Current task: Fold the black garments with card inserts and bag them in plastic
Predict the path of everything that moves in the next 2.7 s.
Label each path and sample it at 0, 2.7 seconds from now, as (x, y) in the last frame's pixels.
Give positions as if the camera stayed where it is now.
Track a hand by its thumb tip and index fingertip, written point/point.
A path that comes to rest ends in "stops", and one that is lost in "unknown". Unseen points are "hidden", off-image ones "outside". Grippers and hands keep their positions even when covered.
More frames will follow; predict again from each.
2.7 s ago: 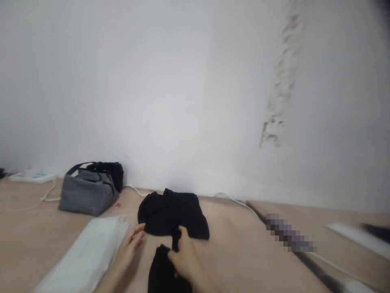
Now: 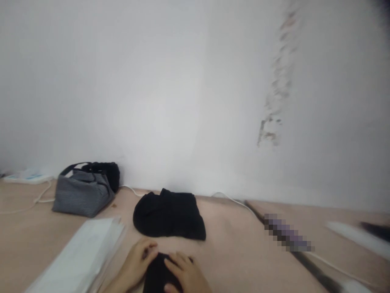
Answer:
black garment: (162, 274) (183, 269)
left hand: (155, 249)/(158, 248) (166, 274)/(168, 275)
right hand: (165, 292)/(163, 264) outside/(161, 278)

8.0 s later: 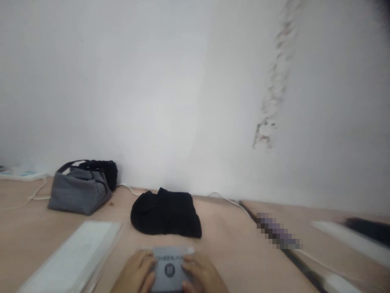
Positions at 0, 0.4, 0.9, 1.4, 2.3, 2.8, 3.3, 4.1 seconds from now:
translucent plastic bag with logo: (169, 269) (169, 268) (205, 258) (236, 250) (239, 237) stops
black garment: (166, 214) (166, 214) (166, 214) (166, 214) (160, 221) (166, 260) (170, 262) (167, 258)
left hand: (151, 274)/(156, 261) (163, 280)/(169, 259) unknown
right hand: (185, 288)/(182, 268) (172, 282)/(168, 258) unknown

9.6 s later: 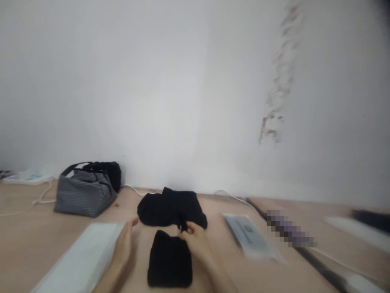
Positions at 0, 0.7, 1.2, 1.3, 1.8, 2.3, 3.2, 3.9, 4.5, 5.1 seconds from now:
black garment: (170, 260) (168, 254) (177, 255) (177, 254) (175, 254) (176, 266) (175, 272) (177, 264) (187, 265) (200, 250)
translucent plastic bag with logo: hidden hidden hidden hidden hidden hidden hidden (85, 263) (98, 258) (155, 261)
left hand: (130, 222)/(139, 219) (146, 232)/(151, 225) (164, 269)/(171, 266) (163, 262)/(171, 270) (155, 280)/(168, 263) (162, 238)/(167, 242) (164, 245)/(162, 243) (110, 243)/(104, 253) (118, 233)/(115, 242) (172, 271)/(173, 283)
right hand: (183, 235)/(179, 227) (152, 290)/(149, 264) (190, 285)/(180, 279) (192, 285)/(180, 279) (194, 276)/(182, 266) (194, 243)/(193, 250) (191, 248)/(190, 253) (196, 261)/(189, 254) outside/(181, 273) (205, 265)/(196, 247)

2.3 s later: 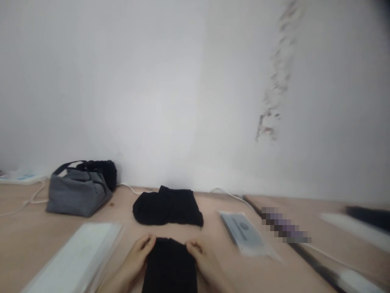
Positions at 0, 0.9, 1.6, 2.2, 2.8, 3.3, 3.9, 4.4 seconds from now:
black garment: (170, 265) (169, 271) (172, 263) (180, 264) (194, 248) (181, 261) (181, 262) (173, 264)
translucent plastic bag with logo: hidden hidden (76, 264) (89, 259) (148, 260) (148, 260) (149, 259) (145, 260)
left hand: (155, 237)/(161, 241) (158, 244)/(157, 242) (103, 243)/(96, 253) (110, 233)/(107, 242) (166, 271)/(167, 282) (169, 266)/(165, 280) (166, 261)/(164, 273) (165, 258)/(164, 268)
right hand: (188, 242)/(188, 249) (186, 247)/(184, 252) (190, 260)/(184, 253) outside/(175, 272) (199, 264)/(191, 246) (173, 282)/(167, 257) (169, 291)/(159, 281) (175, 260)/(169, 252)

